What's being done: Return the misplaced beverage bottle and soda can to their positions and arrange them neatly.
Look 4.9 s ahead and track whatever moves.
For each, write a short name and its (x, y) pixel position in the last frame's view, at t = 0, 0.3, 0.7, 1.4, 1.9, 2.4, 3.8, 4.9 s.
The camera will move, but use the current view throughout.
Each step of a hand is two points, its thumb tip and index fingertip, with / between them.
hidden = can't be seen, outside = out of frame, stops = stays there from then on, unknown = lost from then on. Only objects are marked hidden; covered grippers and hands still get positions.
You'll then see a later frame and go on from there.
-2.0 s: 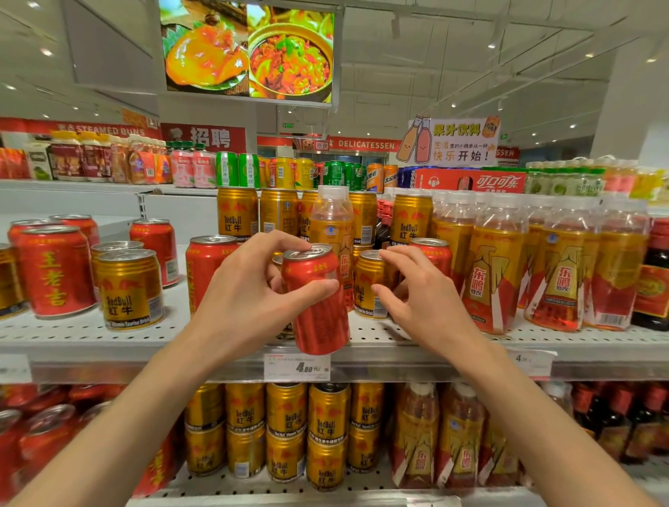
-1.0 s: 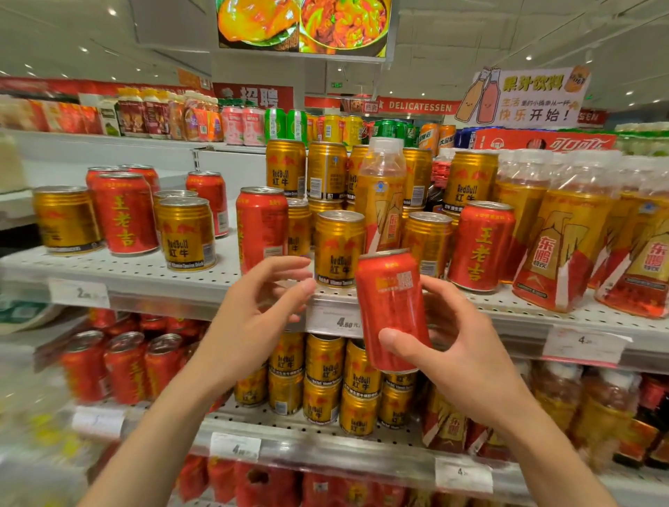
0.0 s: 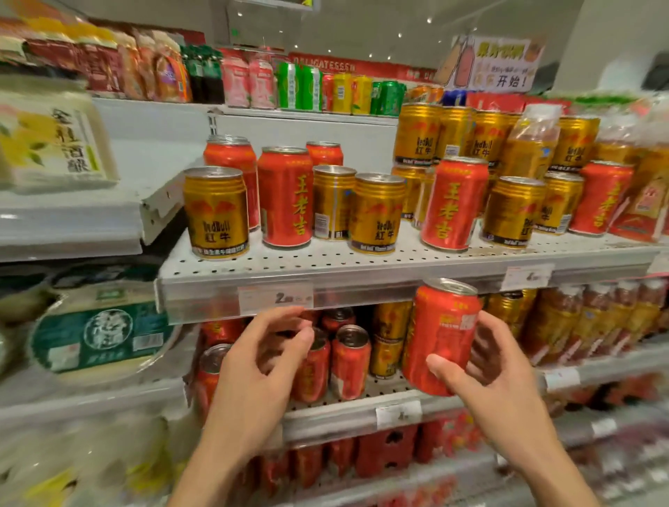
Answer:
red Wanglaoji can: (440, 337) (406, 275) (342, 209) (318, 208) stops
gold Red Bull can: (216, 212) (216, 212) (216, 212) (216, 212) (220, 217) (227, 213) (590, 259) (574, 215)
left hand: (310, 333)/(310, 313) (288, 291)/(289, 265) (277, 176)/(266, 147) (259, 160)/(257, 139) (257, 196)/(225, 165) (266, 197)/(241, 149) (604, 244)/(578, 215) (549, 212)/(525, 180)
right hand: (432, 372)/(453, 310) (388, 310)/(436, 204) (324, 248)/(355, 152) (306, 228)/(329, 148) (333, 214)/(341, 145) (354, 213)/(386, 153) (607, 289)/(604, 235) (583, 226)/(600, 166)

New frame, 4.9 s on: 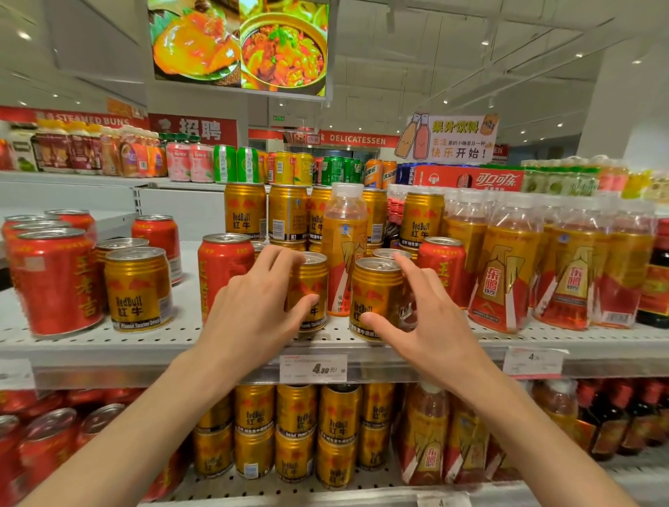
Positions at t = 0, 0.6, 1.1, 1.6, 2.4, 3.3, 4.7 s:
yellow energy drink bottle: (344, 249) (345, 248) (350, 188) (382, 208) (444, 471) (648, 367) (510, 269)
left hand: (322, 295)/(303, 259) (318, 291)/(304, 259) (318, 289)/(304, 257) (315, 290)/(304, 257) (309, 464)/(303, 435) (537, 348)/(525, 325) (465, 274)/(455, 230)
right hand: (363, 313)/(394, 246) (321, 247)/(362, 211) (330, 176)/(357, 166) (370, 176)/(375, 186) (432, 464)/(444, 425) outside/(655, 317) (539, 273)/(537, 226)

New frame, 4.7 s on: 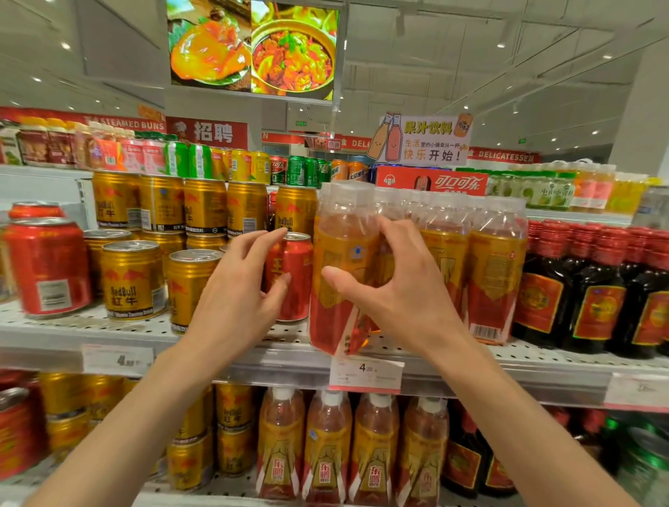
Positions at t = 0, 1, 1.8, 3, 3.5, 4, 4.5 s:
yellow energy drink bottle: (344, 269) (326, 257) (326, 257) (326, 257) (326, 257) (326, 257) hidden
red Wanglaoji can: (292, 276) (250, 289) (314, 333) (132, 497) (35, 485) outside outside
left hand: (292, 271)/(286, 223) (263, 271)/(254, 223) (310, 294)/(321, 258) (13, 460)/(36, 445) outside outside outside
right hand: (324, 271)/(355, 221) (309, 257)/(359, 203) (297, 363)/(324, 292) outside/(175, 463) (22, 504)/(98, 449) outside/(50, 408) outside

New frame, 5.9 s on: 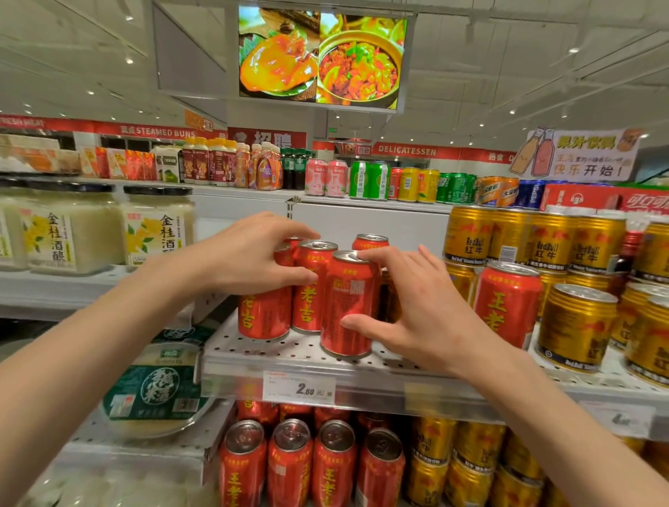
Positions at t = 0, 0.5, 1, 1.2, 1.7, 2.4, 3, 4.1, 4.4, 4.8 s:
red Wanglaoji can: (349, 304) (348, 305) (324, 296) (326, 296) (327, 297) (329, 289) stops
gold Red Bull can: (405, 314) (405, 314) (405, 314) (405, 314) (414, 315) (447, 427) outside (590, 336) (582, 331) (591, 335)
left hand: (321, 273)/(325, 231) (333, 257)/(331, 233) (313, 245)/(309, 234) (350, 281)/(338, 240) (351, 288)/(338, 244) (324, 399)/(314, 351) outside (546, 306)/(514, 252) (542, 310)/(510, 252) (539, 307)/(508, 252)
right hand: (341, 320)/(357, 257) (345, 321)/(360, 256) (317, 317)/(324, 238) (372, 307)/(384, 237) (384, 320)/(422, 268) (429, 433)/(459, 341) outside (601, 349)/(580, 291) (592, 354)/(570, 297) (597, 358)/(581, 296)

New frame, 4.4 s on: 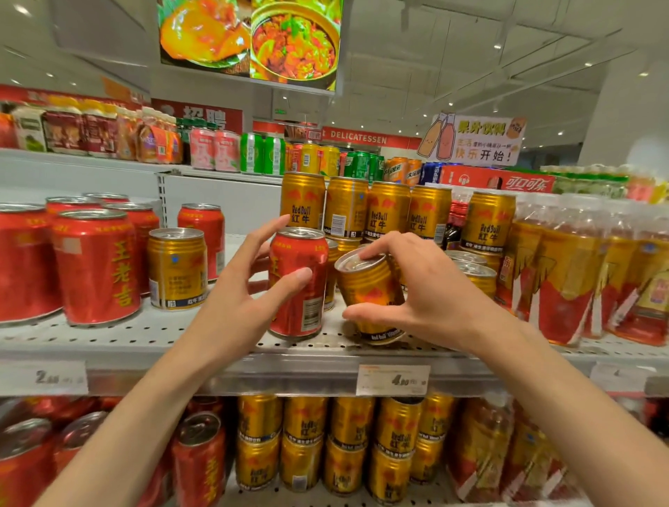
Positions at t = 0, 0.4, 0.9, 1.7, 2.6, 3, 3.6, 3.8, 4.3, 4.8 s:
gold Red Bull can: (371, 296) (387, 300) (380, 295) (387, 292) stops
red Wanglaoji can: (298, 282) (298, 282) (297, 282) (354, 305) (216, 396) (86, 370) (63, 327) (58, 327) (148, 276) (160, 266)
gold Red Bull can: (178, 268) (178, 268) (178, 268) (178, 268) (178, 268) (178, 268) (174, 258) (178, 260) (239, 292) (232, 292)
left hand: (307, 273)/(291, 214) (308, 271)/(291, 213) (308, 270)/(291, 217) (352, 281)/(339, 255) (47, 382)/(47, 355) (13, 345)/(62, 287) (20, 289)/(51, 253) (20, 287)/(49, 251) (154, 266)/(164, 217) (163, 244)/(167, 216)
right hand: (346, 316)/(359, 261) (363, 320)/(376, 260) (360, 314)/(376, 256) (347, 339)/(368, 251) (151, 440)/(238, 342) (33, 412)/(101, 305) (131, 281)/(171, 234) (147, 273)/(179, 231) (219, 296)/(250, 239) (209, 302)/(247, 250)

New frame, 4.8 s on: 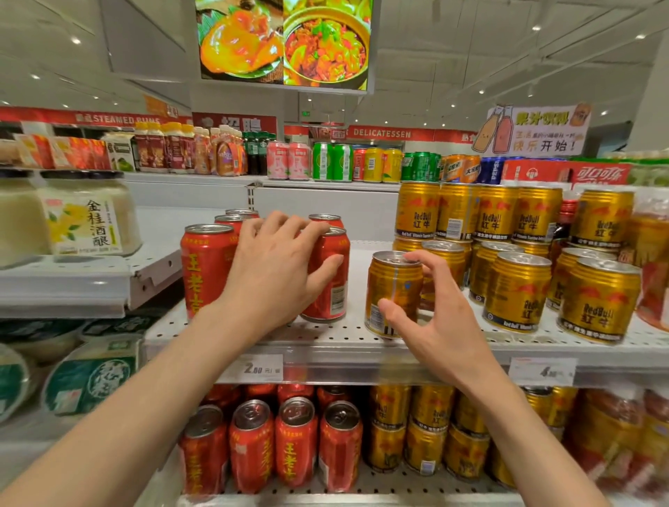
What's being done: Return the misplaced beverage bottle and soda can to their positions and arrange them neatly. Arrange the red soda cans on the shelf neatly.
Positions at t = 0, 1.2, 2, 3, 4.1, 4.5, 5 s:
red Wanglaoji can: (272, 262) (272, 262) (272, 262) (272, 262) (252, 274) stops
red Wanglaoji can: (208, 270) (208, 270) (208, 270) (199, 274) (171, 267) (167, 271) (167, 271)
red Wanglaoji can: (326, 273) (328, 274) (320, 275) (320, 275) (320, 275) (319, 272) (312, 276)
gold Red Bull can: (393, 294) (434, 276) (472, 289) stops
left hand: (341, 254)/(323, 229) (344, 256)/(312, 237) (285, 272)/(278, 229) (212, 254)/(221, 210) (211, 254)/(221, 222) (228, 253)/(236, 214) (265, 254)/(267, 229)
right hand: (379, 303)/(404, 256) (435, 275)/(436, 262) (388, 294)/(393, 273) (307, 292)/(308, 288) (244, 263)/(251, 224) (292, 254)/(304, 210) (304, 266)/(302, 227)

